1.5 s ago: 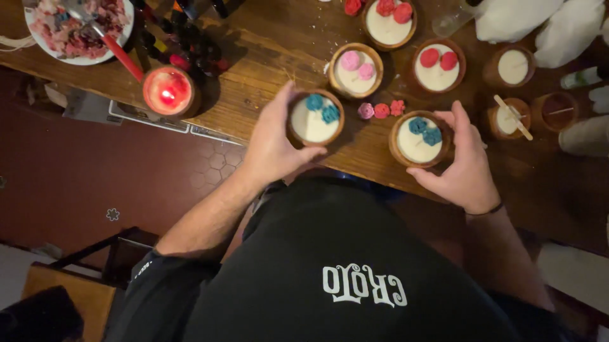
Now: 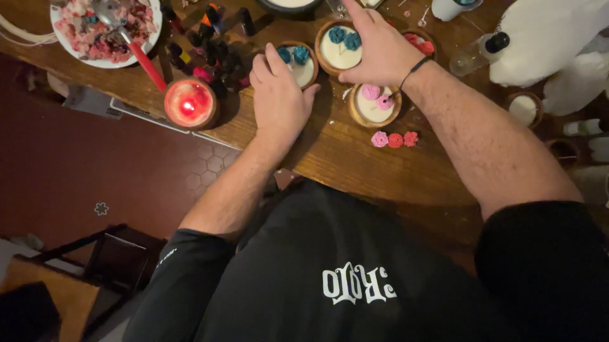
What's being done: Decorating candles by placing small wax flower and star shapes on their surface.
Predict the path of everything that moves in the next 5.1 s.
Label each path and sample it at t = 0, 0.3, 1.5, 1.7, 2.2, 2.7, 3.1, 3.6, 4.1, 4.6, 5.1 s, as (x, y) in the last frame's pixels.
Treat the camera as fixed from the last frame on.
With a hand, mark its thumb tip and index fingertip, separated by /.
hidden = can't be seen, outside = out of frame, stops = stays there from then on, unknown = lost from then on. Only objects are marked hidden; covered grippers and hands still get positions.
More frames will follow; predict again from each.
wooden bowl candle with teal flowers: (295, 66) (297, 73) (297, 73) (297, 73) (297, 73) (297, 73) (297, 73) (298, 68) (305, 74) stops
teal wax flower: hidden hidden (302, 133) (302, 133) (311, 123) (358, 141) stops
teal wax rose: (284, 54) (284, 60) hidden hidden hidden hidden hidden (289, 59) (290, 73) stops
left hand: (318, 88)/(267, 46) (308, 116)/(267, 84) (305, 248)/(289, 245) (314, 215)/(307, 203) (310, 126)/(302, 114) (360, 140)/(347, 128) (312, 98)/(278, 78) (305, 88)/(270, 47) (303, 81)/(282, 59) (300, 72)/(297, 66) (303, 69)/(301, 66)
right hand: (342, 79)/outside (352, 68)/(352, 18) (401, 303)/(391, 298) (409, 297)/(399, 290) (461, 278)/(450, 270) (490, 273)/(469, 261) (531, 273)/(512, 253) (570, 242)/(535, 228) (569, 247)/(534, 227) stops

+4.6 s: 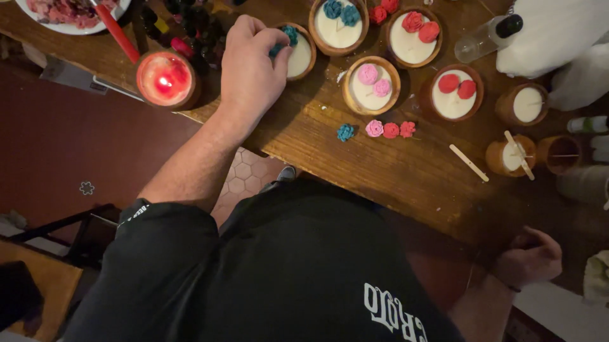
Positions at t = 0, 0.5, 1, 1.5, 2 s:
left hand: (288, 49)/(284, 42) (290, 46)/(288, 41) (339, 146)/(305, 142) (339, 153)/(304, 151) (348, 154)/(315, 150)
right hand: (557, 249)/(526, 229) (559, 252)/(527, 228) (568, 259)/(528, 230) (568, 254)/(531, 232) (578, 244)/(543, 230)

